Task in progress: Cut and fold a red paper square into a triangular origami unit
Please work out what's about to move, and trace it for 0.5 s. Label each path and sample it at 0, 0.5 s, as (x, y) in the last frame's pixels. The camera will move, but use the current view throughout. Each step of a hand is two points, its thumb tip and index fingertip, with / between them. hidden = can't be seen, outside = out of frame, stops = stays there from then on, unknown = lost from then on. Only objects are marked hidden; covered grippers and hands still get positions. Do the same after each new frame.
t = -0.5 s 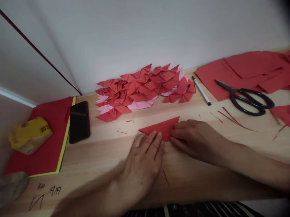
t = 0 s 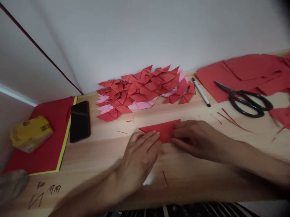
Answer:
left hand: (157, 148)/(163, 143) (157, 140)/(159, 140)
right hand: (175, 139)/(185, 147) (168, 141)/(167, 138)

